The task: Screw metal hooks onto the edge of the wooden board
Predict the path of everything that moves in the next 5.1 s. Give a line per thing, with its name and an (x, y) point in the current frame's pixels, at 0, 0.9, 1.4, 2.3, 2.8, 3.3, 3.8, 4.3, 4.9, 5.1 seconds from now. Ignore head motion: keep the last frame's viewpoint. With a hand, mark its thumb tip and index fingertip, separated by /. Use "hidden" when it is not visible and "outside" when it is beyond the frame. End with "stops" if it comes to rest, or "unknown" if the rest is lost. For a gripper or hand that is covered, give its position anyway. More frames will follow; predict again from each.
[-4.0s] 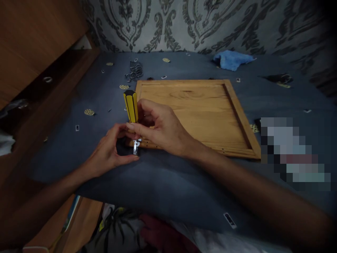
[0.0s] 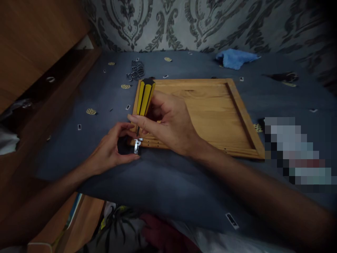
yellow and black screwdriver: hidden (137, 116) (145, 105) (138, 117) (135, 119) (140, 110) (135, 118) (143, 111) (141, 113) (141, 118)

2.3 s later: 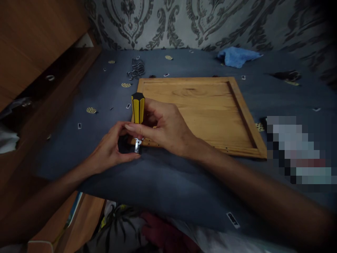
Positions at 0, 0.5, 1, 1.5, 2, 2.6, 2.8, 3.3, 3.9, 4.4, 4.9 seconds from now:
yellow and black screwdriver: (138, 116) (135, 118) (140, 109) (135, 117) (144, 110) (142, 112) (142, 116) (137, 118) (145, 108) (139, 116) (137, 116)
right hand: (124, 128)/(134, 124) (122, 126)/(134, 126) (126, 119)/(136, 122) (124, 128)/(133, 126) (123, 119)/(138, 120) (125, 118)/(137, 121) (121, 125)/(134, 122) (124, 129)/(134, 129) (128, 112)/(138, 117) (123, 123)/(138, 124) (121, 123)/(140, 125)

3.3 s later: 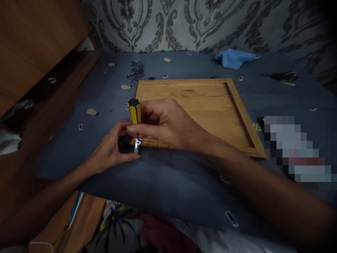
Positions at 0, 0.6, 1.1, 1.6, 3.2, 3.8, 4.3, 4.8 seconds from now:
yellow and black screwdriver: (136, 119) (144, 109) (138, 118) (136, 117) (138, 118) (140, 115) (147, 105) (155, 94)
right hand: (123, 130)/(133, 129) (127, 114)/(137, 118) (123, 124)/(137, 125) (120, 124)/(139, 126) (119, 125)/(134, 127) (123, 120)/(137, 123) unknown

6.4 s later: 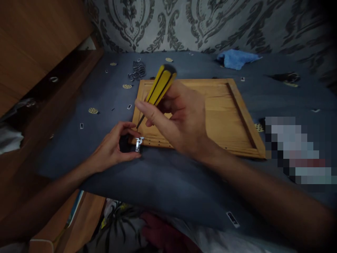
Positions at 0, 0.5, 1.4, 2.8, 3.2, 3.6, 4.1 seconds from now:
yellow and black screwdriver: (155, 95) (142, 114) (141, 119) (143, 115) (135, 122) (139, 116) (155, 100)
right hand: (130, 105)/(143, 111) (128, 118)/(138, 121) (128, 127)/(138, 130) (124, 121)/(138, 126) (120, 135)/(137, 134) (125, 120)/(140, 125) (136, 109)/(142, 110)

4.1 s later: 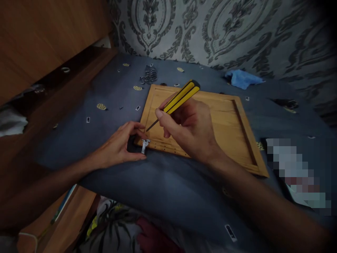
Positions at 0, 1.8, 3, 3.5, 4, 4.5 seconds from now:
yellow and black screwdriver: (173, 105) (153, 121) stops
right hand: (152, 111)/(158, 113) (139, 129)/(147, 132) (138, 123)/(148, 130) (138, 124)/(152, 131) (138, 120)/(148, 128) (138, 129)/(148, 134)

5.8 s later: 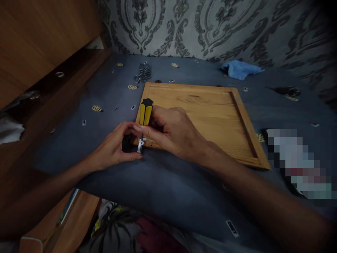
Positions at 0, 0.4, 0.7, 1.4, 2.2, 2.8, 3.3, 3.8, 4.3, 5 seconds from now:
yellow and black screwdriver: (145, 118) (145, 124) (147, 120) (144, 120) (144, 121) (142, 130) (141, 130) (139, 131) (140, 130) (136, 111)
right hand: (131, 124)/(142, 129) (135, 132)/(152, 138) (135, 128)/(155, 134) (131, 126)/(148, 133) (134, 128)/(144, 133) (106, 58)/(121, 103) (92, 66)/(107, 99) (88, 72)/(98, 96) (109, 56)/(111, 90) (111, 72)/(130, 109)

